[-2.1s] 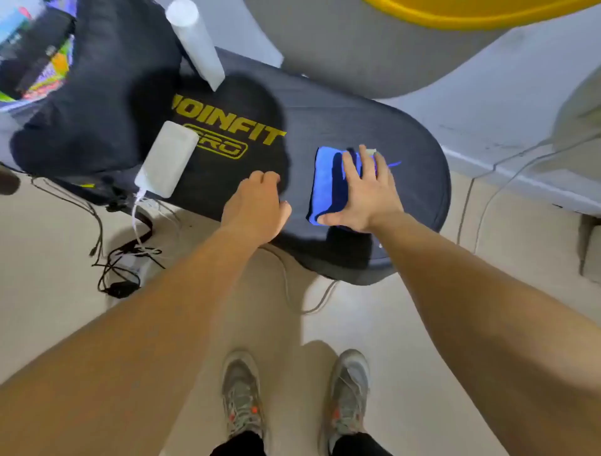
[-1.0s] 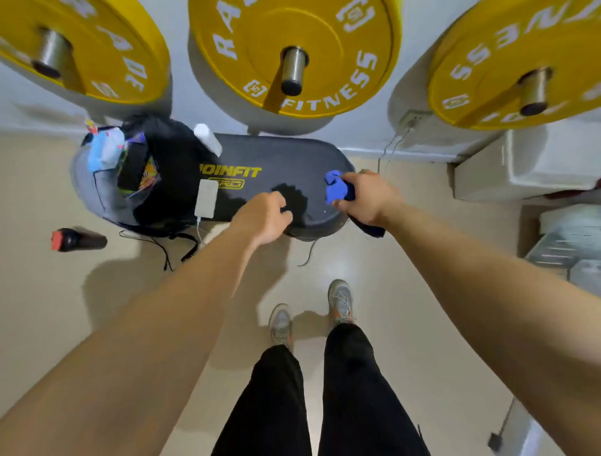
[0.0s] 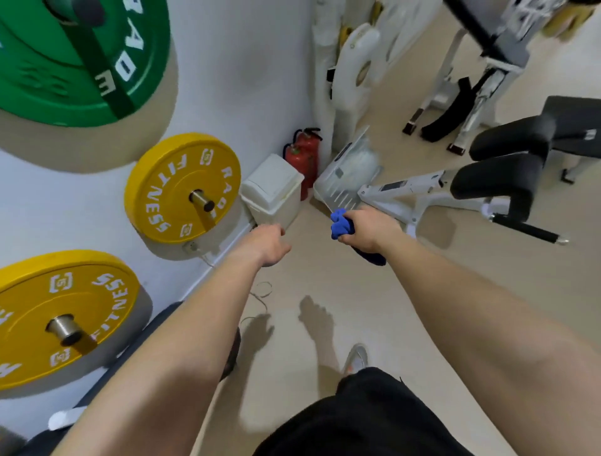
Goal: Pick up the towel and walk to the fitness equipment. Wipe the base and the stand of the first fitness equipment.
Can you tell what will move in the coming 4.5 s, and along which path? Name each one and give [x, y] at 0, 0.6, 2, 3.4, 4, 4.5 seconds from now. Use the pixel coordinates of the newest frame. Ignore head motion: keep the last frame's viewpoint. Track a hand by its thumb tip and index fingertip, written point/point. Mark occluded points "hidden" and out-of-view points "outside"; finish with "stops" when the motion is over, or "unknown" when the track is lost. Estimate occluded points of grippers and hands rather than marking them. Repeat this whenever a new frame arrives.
blue towel: [346, 228] [439, 168] [439, 157] [427, 176] [393, 185] [383, 189]
left hand: [287, 243]/[280, 231] [374, 161]/[366, 158] [427, 153]/[424, 155] [422, 179]/[421, 175] [389, 186]/[389, 182] [377, 193]/[378, 186]
right hand: [339, 238]/[348, 230] [432, 173]/[439, 167] [433, 157]/[438, 156] [427, 174]/[432, 167] [392, 183]/[396, 178] [381, 190]/[385, 182]

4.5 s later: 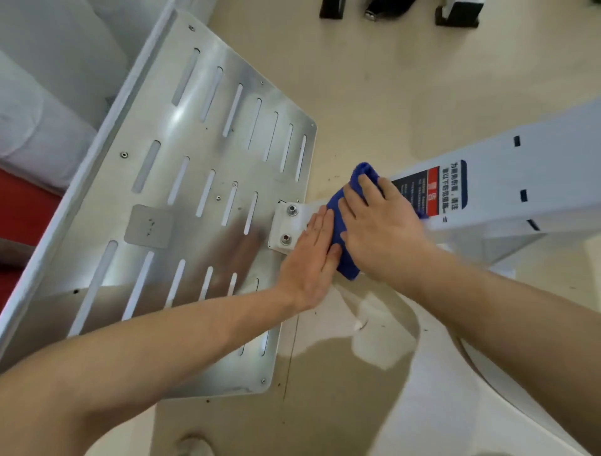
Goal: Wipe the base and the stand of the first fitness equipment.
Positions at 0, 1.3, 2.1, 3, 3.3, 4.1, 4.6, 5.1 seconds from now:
blue towel: [348, 218] [545, 160] outside outside outside outside hidden hidden
left hand: [334, 242]/[327, 210] [504, 193]/[502, 143] outside outside outside unknown
right hand: [346, 231]/[345, 191] [555, 178]/[579, 122] outside outside unknown

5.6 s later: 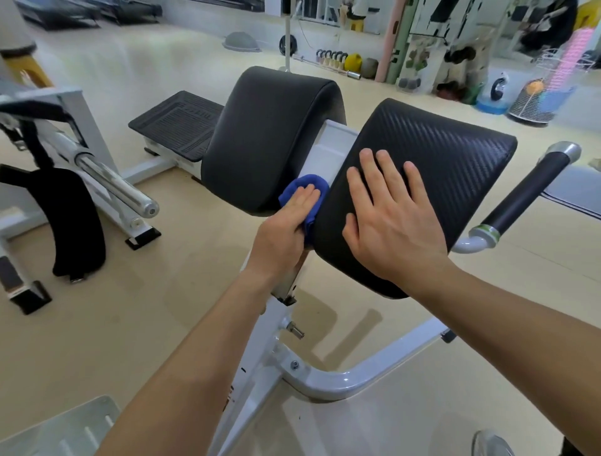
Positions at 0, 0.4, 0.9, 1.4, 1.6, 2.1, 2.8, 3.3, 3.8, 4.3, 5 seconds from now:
blue towel: [306, 199] [326, 162] [332, 144] [335, 142] [305, 203] [325, 158] [274, 294] [247, 342] [286, 347] [302, 335] [289, 321]
left hand: [305, 217]/[311, 189] [325, 165]/[336, 147] [335, 158]/[346, 130] [336, 156]/[345, 130] [305, 222]/[309, 195] [322, 176]/[331, 151] [276, 289]/[278, 307] [249, 352]/[249, 333] [279, 352]/[259, 321] [274, 319]/[271, 309] [280, 319]/[261, 290]
right hand: [352, 208]/[362, 166] [351, 209]/[361, 167] [350, 211]/[359, 168] [350, 212]/[359, 167] [349, 210]/[361, 167] [349, 210]/[359, 167] [323, 250]/[323, 223] [278, 345]/[273, 333] [315, 339]/[305, 330] [328, 324]/[316, 314] [298, 321]/[288, 331]

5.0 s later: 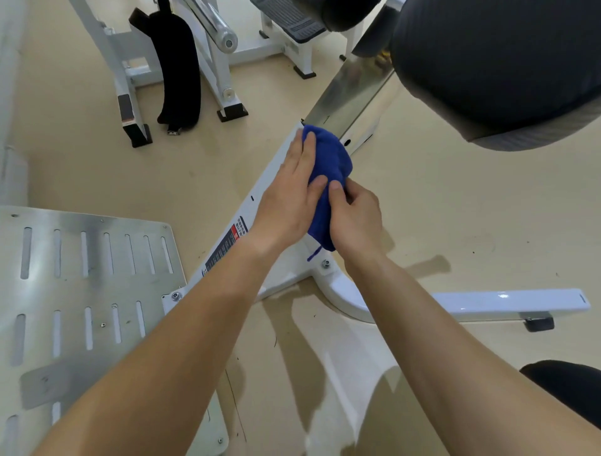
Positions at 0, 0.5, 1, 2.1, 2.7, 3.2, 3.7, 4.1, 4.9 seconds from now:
blue towel: [327, 181] [332, 176] [334, 169] [349, 144] [336, 168] [336, 250] [304, 206] [300, 199] [297, 201]
left hand: [316, 175]/[306, 132] [325, 165]/[310, 124] [323, 167]/[318, 128] [344, 135]/[343, 93] [328, 161]/[310, 129] [315, 237]/[314, 217] [290, 214]/[287, 195] [302, 198]/[286, 172] [296, 204]/[282, 176]
right hand: [337, 183]/[320, 191] [339, 178]/[325, 185] [341, 175]/[323, 182] [356, 146]/[341, 153] [346, 169]/[336, 176] [342, 241]/[342, 244] [313, 214]/[319, 211] [315, 215]/[310, 206] [315, 207]/[304, 215]

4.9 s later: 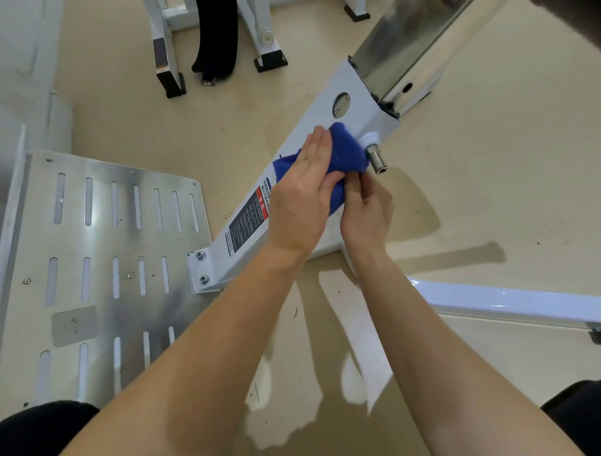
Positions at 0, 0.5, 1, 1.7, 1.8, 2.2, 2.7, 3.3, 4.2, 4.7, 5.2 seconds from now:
blue towel: [332, 164] [320, 184] [309, 191] [276, 223] [261, 238] [243, 267] [237, 270] [256, 284] [290, 247] [285, 244] [303, 228]
left hand: [330, 168]/[317, 131] [314, 183]/[305, 150] [305, 187]/[297, 156] [271, 226]/[260, 202] [259, 243]/[247, 219] [233, 268]/[225, 246] [225, 278]/[218, 254] [248, 284]/[246, 280] [292, 264]/[279, 243] [278, 259]/[269, 239] [300, 239]/[294, 220]
right hand: [353, 174]/[339, 182] [344, 185]/[347, 173] [331, 193]/[313, 213] [295, 219]/[283, 233] [279, 233]/[268, 243] [254, 266]/[247, 264] [248, 275]/[245, 270] [263, 274]/[269, 278] [306, 262]/[299, 239] [293, 261]/[290, 239] [309, 242]/[311, 221]

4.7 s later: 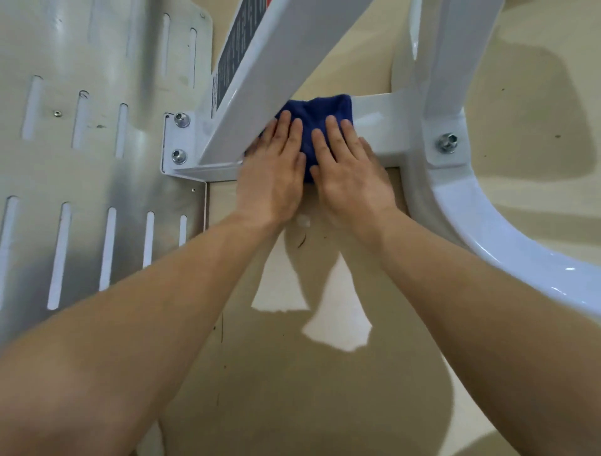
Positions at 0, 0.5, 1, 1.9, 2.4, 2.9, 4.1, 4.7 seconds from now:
blue towel: [313, 130] [350, 111] [352, 114] [238, 201] [213, 182] [249, 181] [282, 189] [292, 181]
left hand: [296, 152]/[290, 117] [339, 129]/[339, 96] [340, 132]/[344, 103] [219, 208]/[208, 199] [190, 172]/[179, 172] [224, 173]/[220, 183] [266, 185]/[261, 187] [289, 177]/[276, 180]
right hand: [318, 161]/[322, 125] [353, 136]/[367, 103] [354, 139]/[369, 106] [254, 203]/[271, 198] [232, 196]/[230, 188] [271, 175]/[283, 180] [294, 193]/[302, 178] [333, 216]/[320, 204]

